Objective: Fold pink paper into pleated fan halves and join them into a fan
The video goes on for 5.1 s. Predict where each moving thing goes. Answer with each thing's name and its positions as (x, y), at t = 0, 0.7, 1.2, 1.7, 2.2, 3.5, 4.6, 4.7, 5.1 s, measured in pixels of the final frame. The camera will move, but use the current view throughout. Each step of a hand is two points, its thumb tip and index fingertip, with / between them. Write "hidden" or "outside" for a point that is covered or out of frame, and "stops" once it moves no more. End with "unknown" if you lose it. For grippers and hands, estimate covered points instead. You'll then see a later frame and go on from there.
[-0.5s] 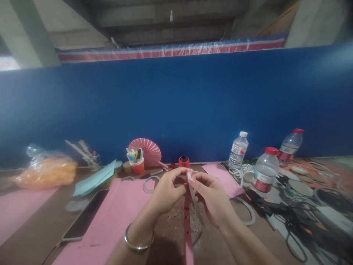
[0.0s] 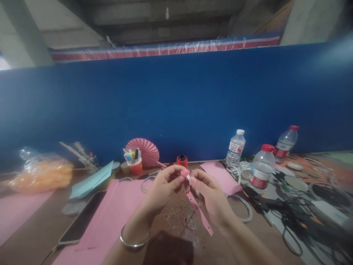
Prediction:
pleated pink paper strip: (195, 205) (192, 191) (194, 192) (194, 191) (187, 180) (188, 184) (174, 178) (174, 181) (177, 212)
white double-sided tape strip: (194, 193) (190, 185) (191, 184) (192, 186) (190, 182) (187, 183) (172, 174) (171, 176) (177, 208)
left hand: (187, 176)/(189, 176) (187, 179)/(188, 178) (188, 180)/(190, 178) (190, 185)/(190, 178) (189, 182)/(189, 178) (191, 188)/(192, 180) (157, 163)/(155, 158) (156, 165)/(154, 161) (163, 207)/(162, 204)
right hand: (190, 177)/(193, 186) (191, 180)/(193, 189) (192, 179)/(195, 189) (190, 180)/(195, 191) (193, 180)/(194, 190) (189, 181)/(192, 190) (179, 186)/(185, 197) (182, 187)/(186, 198) (196, 208)/(203, 215)

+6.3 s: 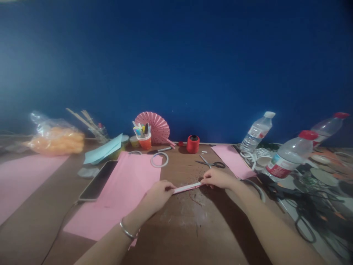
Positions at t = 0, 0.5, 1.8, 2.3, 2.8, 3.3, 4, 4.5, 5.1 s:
pleated pink paper strip: (186, 189) (186, 189) (191, 186) (193, 185) (194, 184) (195, 183) (185, 186) stops
white double-sided tape strip: (187, 188) (188, 188) (194, 184) (196, 183) (196, 182) (197, 182) (190, 185) (193, 184) (196, 182)
left hand: (173, 189)/(177, 190) (172, 193)/(177, 192) (184, 203)/(190, 187) (188, 204)/(194, 190) (192, 205)/(191, 195) (193, 205)/(193, 191) (183, 197)/(183, 194) (184, 200)/(189, 189) (188, 200)/(193, 186)
right hand: (202, 181)/(209, 187) (203, 180)/(209, 187) (202, 178)/(209, 184) (202, 178)/(207, 182) (202, 177)/(203, 180) (202, 178)/(203, 179) (200, 182)/(203, 187) (201, 180)/(207, 185) (206, 179)/(211, 183)

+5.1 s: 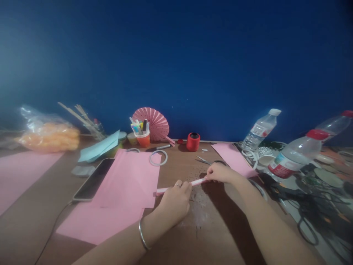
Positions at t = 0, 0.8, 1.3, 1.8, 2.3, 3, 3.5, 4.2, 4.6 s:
pleated pink paper strip: (182, 186) (182, 186) (184, 186) (185, 185) (184, 182) (191, 176) (179, 180) (185, 182) (203, 200)
white double-sided tape strip: (196, 182) (196, 182) (199, 182) hidden hidden (201, 172) (173, 165) (169, 180) (203, 210)
left hand: (187, 200)/(192, 186) (189, 199)/(194, 184) (191, 198)/(194, 185) (182, 186)/(182, 186) (180, 183)/(179, 184) (181, 180)/(182, 184) (179, 174)/(179, 174) (182, 179)/(183, 177) (199, 205)/(203, 197)
right hand: (206, 178)/(211, 182) (206, 179)/(213, 181) (213, 166)/(218, 171) (187, 186)/(194, 183) (193, 183)/(193, 183) (217, 156)/(215, 145) (189, 192)/(186, 196) (207, 183)/(206, 180) (211, 175)/(207, 177)

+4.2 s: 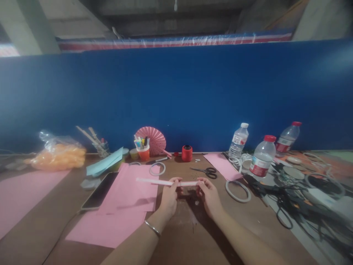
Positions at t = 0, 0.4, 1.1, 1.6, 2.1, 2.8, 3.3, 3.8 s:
pleated pink paper strip: (182, 184) (197, 197) (202, 206) (210, 215) (210, 217) (216, 222) stops
white double-sided tape strip: (168, 183) (198, 205) (206, 212) (217, 225) (218, 227) (223, 230) stops
left hand: (179, 181)/(180, 181) (194, 200)/(196, 193) (191, 183)/(190, 184) (190, 183)/(190, 185) (189, 183)/(189, 187) (191, 186)/(193, 190) stops
right hand: (199, 183)/(199, 181) (202, 176)/(200, 178) (191, 185)/(194, 187) (193, 186)/(192, 187) (192, 188)/(191, 188) (195, 186)/(193, 188) stops

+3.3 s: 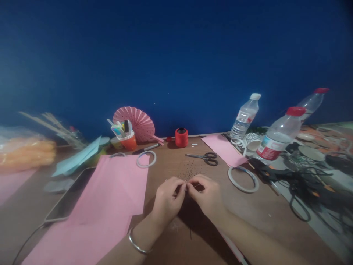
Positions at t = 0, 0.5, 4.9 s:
pleated pink paper strip: (220, 232) (219, 232) (158, 175)
white double-sided tape strip: (231, 245) (230, 246) (252, 180)

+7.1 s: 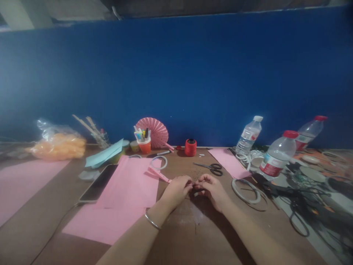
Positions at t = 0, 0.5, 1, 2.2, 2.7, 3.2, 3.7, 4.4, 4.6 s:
pleated pink paper strip: (167, 180) (166, 180) (165, 177) (166, 179) (167, 179) (166, 178) (168, 177) (181, 175) (181, 175)
left hand: (191, 187)/(193, 186) (190, 187)/(190, 187) (189, 186)/(190, 188) (190, 188)/(188, 190) (192, 189)/(188, 190) (189, 188)/(187, 190) (191, 188)/(190, 189) (197, 208)/(195, 195) (195, 207)/(198, 189)
right hand: (199, 183)/(202, 181) (199, 185)/(204, 182) (204, 181)/(204, 182) (200, 188)/(203, 185) (207, 178)/(203, 180) (202, 180)/(197, 178) (200, 193)/(193, 186) (199, 194)/(196, 197) (201, 190)/(200, 192)

